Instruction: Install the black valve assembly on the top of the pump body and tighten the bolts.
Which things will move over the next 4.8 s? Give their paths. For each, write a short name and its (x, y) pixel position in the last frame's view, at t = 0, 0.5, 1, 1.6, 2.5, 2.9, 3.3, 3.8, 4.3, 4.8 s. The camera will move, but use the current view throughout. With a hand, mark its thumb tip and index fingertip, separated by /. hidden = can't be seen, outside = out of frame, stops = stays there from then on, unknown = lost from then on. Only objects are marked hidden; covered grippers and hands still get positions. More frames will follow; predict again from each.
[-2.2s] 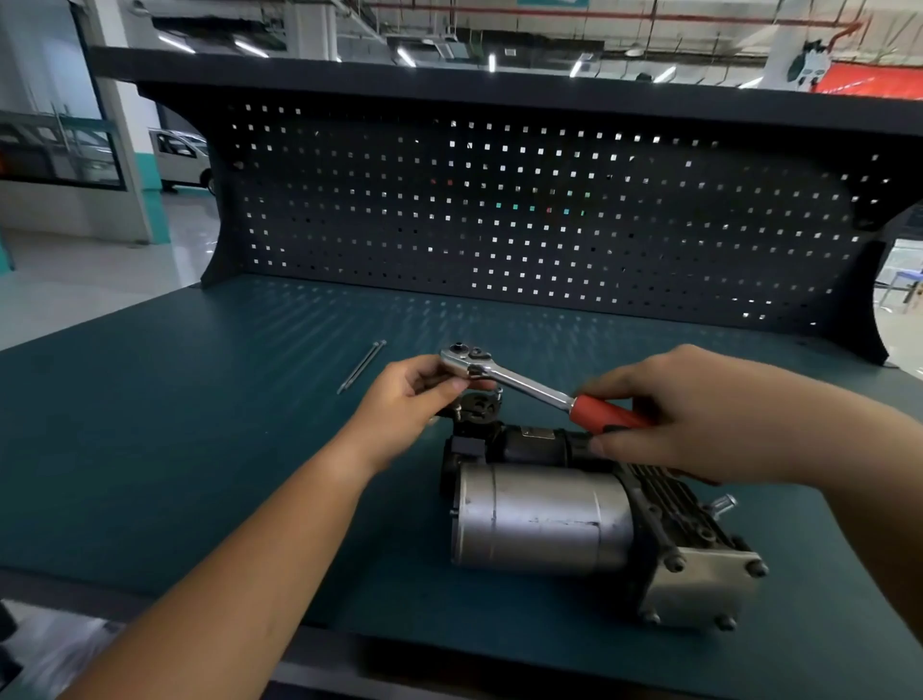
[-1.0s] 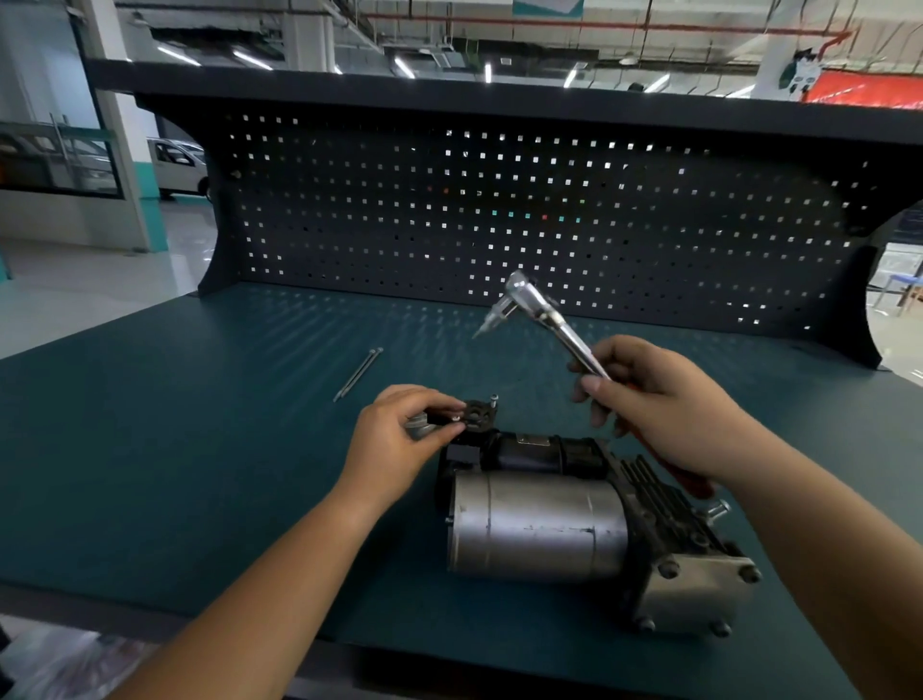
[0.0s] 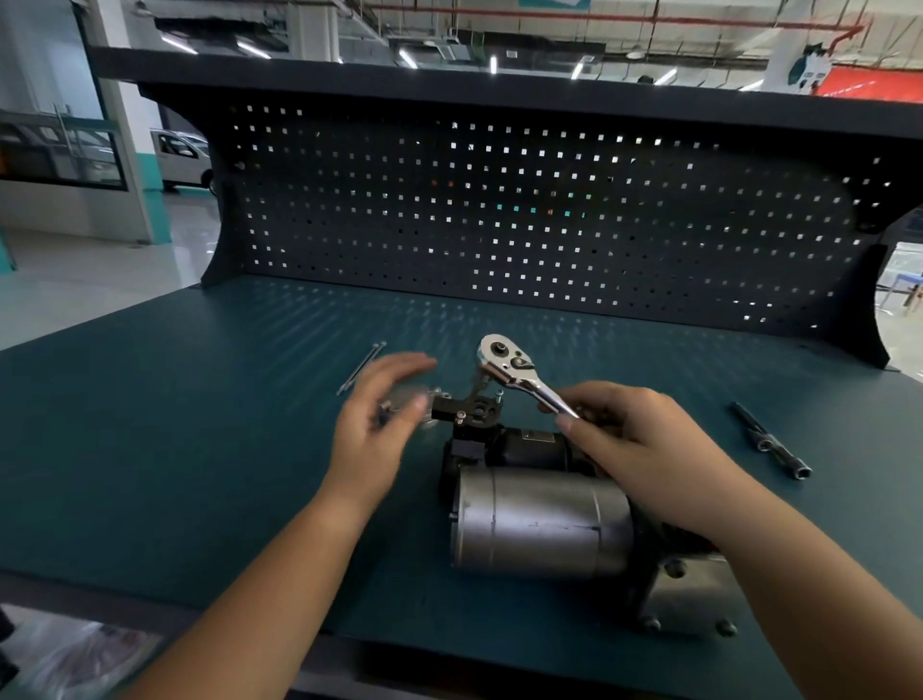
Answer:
ratchet wrench with red handle: (581, 426) (587, 416) (582, 419) (596, 402) (571, 429) (569, 429) (572, 424) (567, 401) (530, 474) (570, 342)
left hand: (434, 391)/(436, 360) (520, 366)/(533, 324) (522, 374)/(534, 340) (498, 352)/(507, 268) (470, 422)/(461, 410) (470, 421)/(464, 409) (471, 422)/(465, 410) (464, 399)/(465, 369) (460, 393)/(473, 385) (475, 393)/(487, 377)
right hand: (553, 415)/(540, 419) (554, 406)/(533, 404) (551, 404)/(542, 424) (569, 387)/(553, 393) (541, 411)/(555, 445) (542, 416)/(549, 442) (541, 409)/(538, 423) (526, 396)/(501, 396) (488, 490)/(465, 458) (564, 336)/(547, 334)

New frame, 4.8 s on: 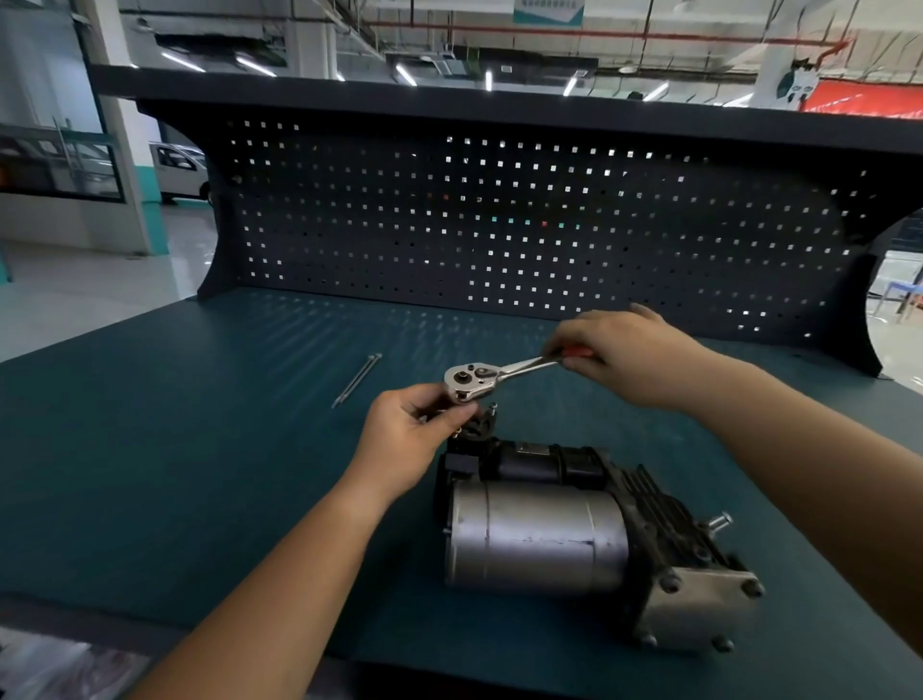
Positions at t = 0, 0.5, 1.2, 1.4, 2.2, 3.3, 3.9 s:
ratchet wrench with red handle: (562, 355) (541, 490) (487, 530) (567, 452) (567, 476) (555, 483) (580, 402)
left hand: (469, 406)/(480, 390) (459, 412)/(469, 395) (457, 433)/(456, 420) (459, 431)/(456, 417) (459, 426)/(452, 414) (465, 404)/(464, 392) (456, 401)/(464, 386)
right hand: (557, 349)/(540, 346) (498, 497)/(543, 505) (445, 525)/(485, 560) (536, 457)/(567, 477) (533, 472)/(568, 494) (514, 483)/(555, 498) (557, 408)/(557, 402)

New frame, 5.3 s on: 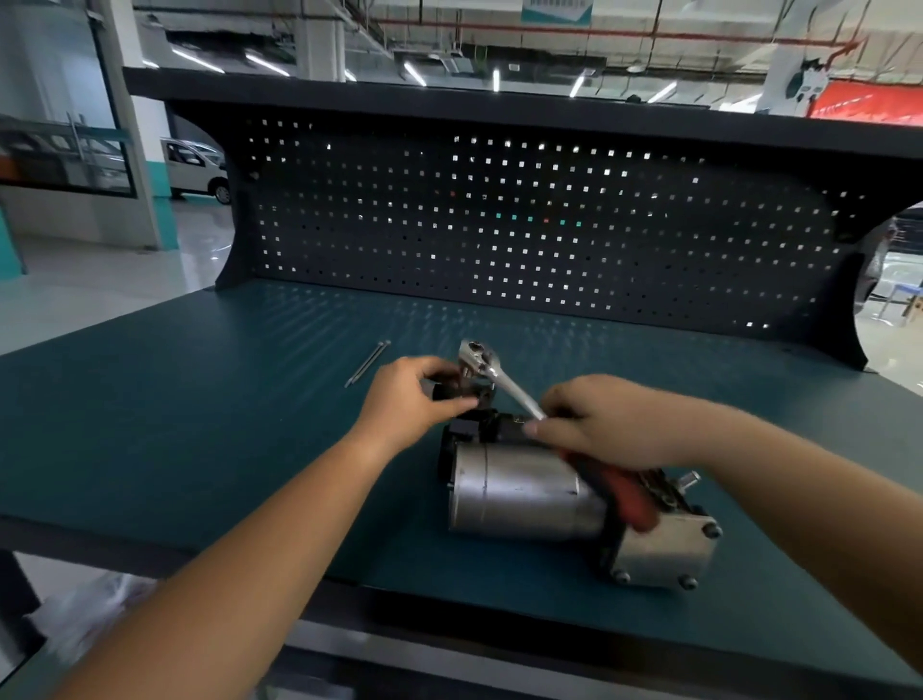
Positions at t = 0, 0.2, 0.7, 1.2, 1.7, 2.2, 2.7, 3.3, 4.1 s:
ratchet wrench with red handle: (549, 427) (492, 470) (493, 450) (554, 340) (510, 458) (499, 430) (552, 336) (459, 439) (548, 441)
left hand: (475, 398)/(467, 376) (464, 406)/(463, 390) (468, 382)/(465, 373) (463, 370)/(467, 359) (464, 408)/(462, 395) (474, 387)/(473, 364) (464, 379)/(469, 365) (478, 373)/(475, 371) (467, 403)/(464, 380)
right hand: (513, 425)/(546, 441) (450, 463)/(493, 484) (457, 440)/(487, 471) (540, 345)/(544, 344) (472, 454)/(512, 476) (458, 418)/(483, 448) (537, 346)/(538, 344) (417, 424)/(438, 451) (510, 443)/(559, 450)

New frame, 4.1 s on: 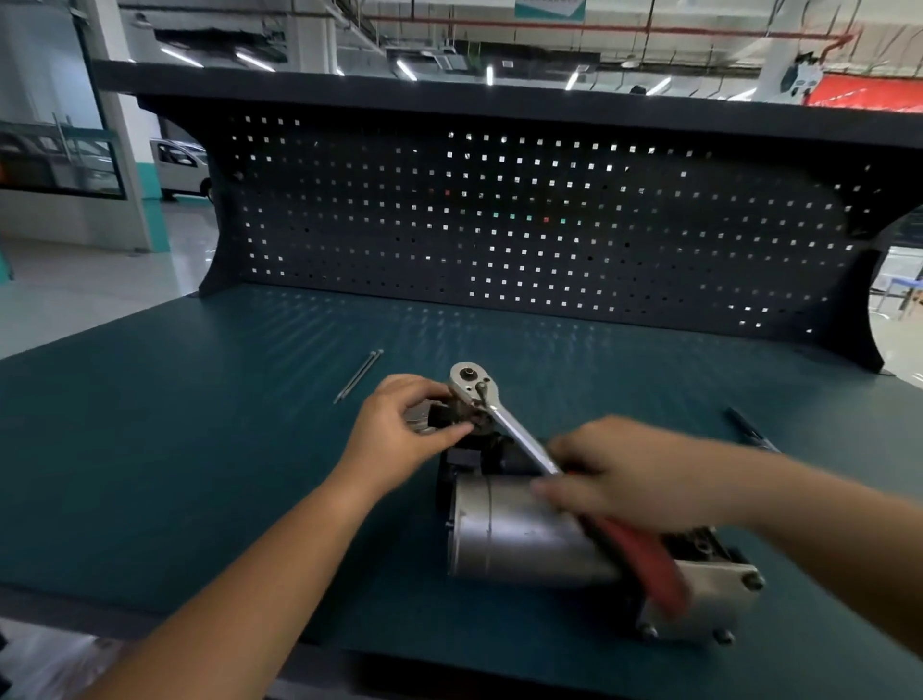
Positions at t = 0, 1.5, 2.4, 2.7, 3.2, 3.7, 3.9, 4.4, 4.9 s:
ratchet wrench with red handle: (561, 479) (595, 422) (593, 410) (591, 399) (418, 508) (586, 381) (580, 383) (490, 517) (570, 448)
left hand: (466, 426)/(462, 401) (462, 403)/(468, 389) (475, 401)/(480, 383) (475, 399)/(480, 386) (483, 399)/(471, 403) (472, 398)/(480, 383) (472, 396)/(476, 382) (476, 407)/(467, 396) (463, 405)/(475, 393)
right hand: (517, 481)/(573, 489) (556, 423)/(583, 421) (574, 413)/(595, 433) (575, 400)/(600, 417) (362, 493)/(368, 526) (613, 392)/(592, 367) (605, 390)/(588, 369) (441, 605)/(495, 593) (591, 487)/(595, 478)

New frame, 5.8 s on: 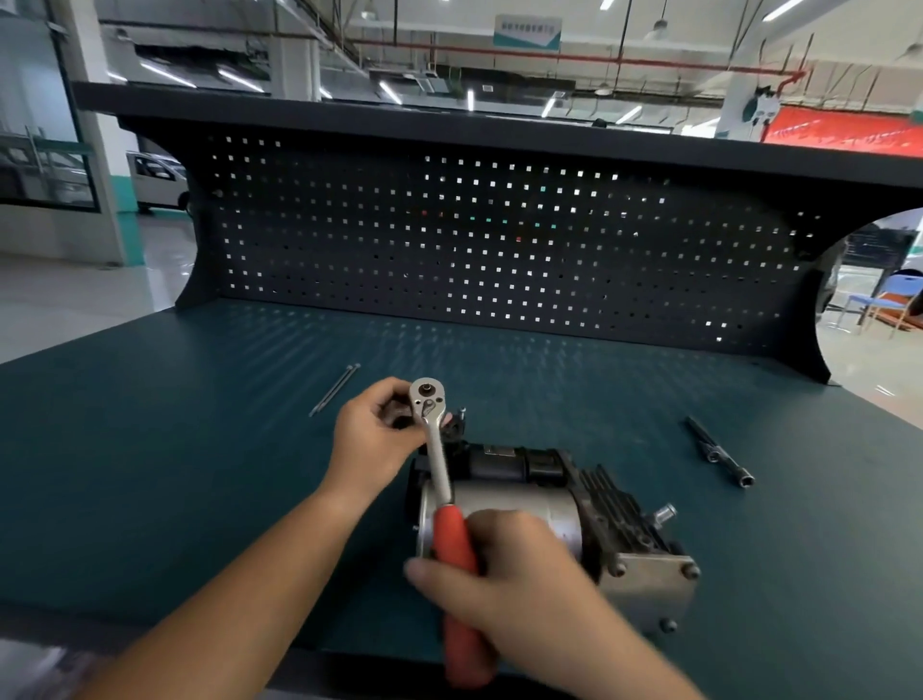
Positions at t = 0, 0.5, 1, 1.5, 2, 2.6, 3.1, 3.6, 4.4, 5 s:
ratchet wrench with red handle: (447, 507) (535, 424) (531, 469) (496, 488) (475, 472) (552, 389) (548, 407) (547, 430) (542, 439) (544, 430)
left hand: (440, 424)/(427, 408) (435, 411)/(439, 398) (422, 442)/(434, 417) (450, 410)/(441, 394) (452, 401)/(424, 405) (444, 393)/(430, 385) (449, 408)/(435, 395) (426, 433)/(430, 398) (425, 440)/(427, 422) (426, 434)/(425, 420)
right hand: (397, 569)/(471, 589) (553, 446)/(566, 441) (536, 504)/(558, 479) (469, 519)/(532, 565) (456, 515)/(532, 545) (566, 407)/(574, 401) (564, 423)/(584, 429) (558, 456)/(568, 453) (549, 462)/(573, 471) (549, 450)/(581, 448)

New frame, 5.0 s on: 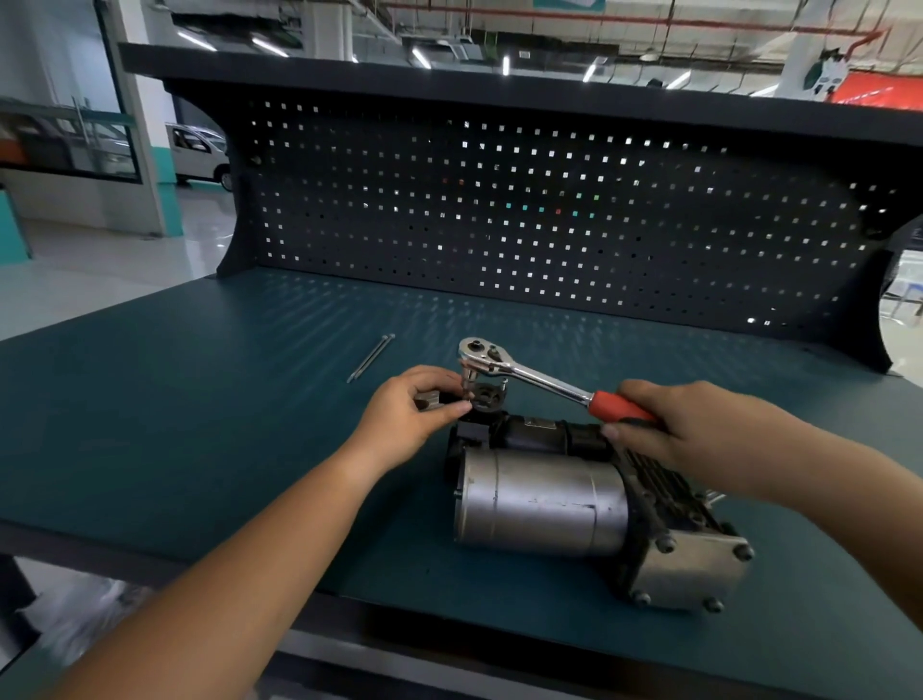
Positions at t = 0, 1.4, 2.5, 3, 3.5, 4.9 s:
ratchet wrench with red handle: (593, 403) (584, 412) (565, 433) (546, 441) (593, 380) (578, 407)
left hand: (466, 403)/(467, 389) (487, 376)/(485, 369) (491, 383)/(480, 365) (478, 376)/(485, 372) (485, 381)/(486, 364) (481, 374)/(467, 376)
right hand: (598, 423)/(630, 423) (584, 435)/(624, 438) (550, 453)/(609, 472) (546, 531)/(566, 490) (632, 399)/(624, 383) (636, 469)/(621, 422)

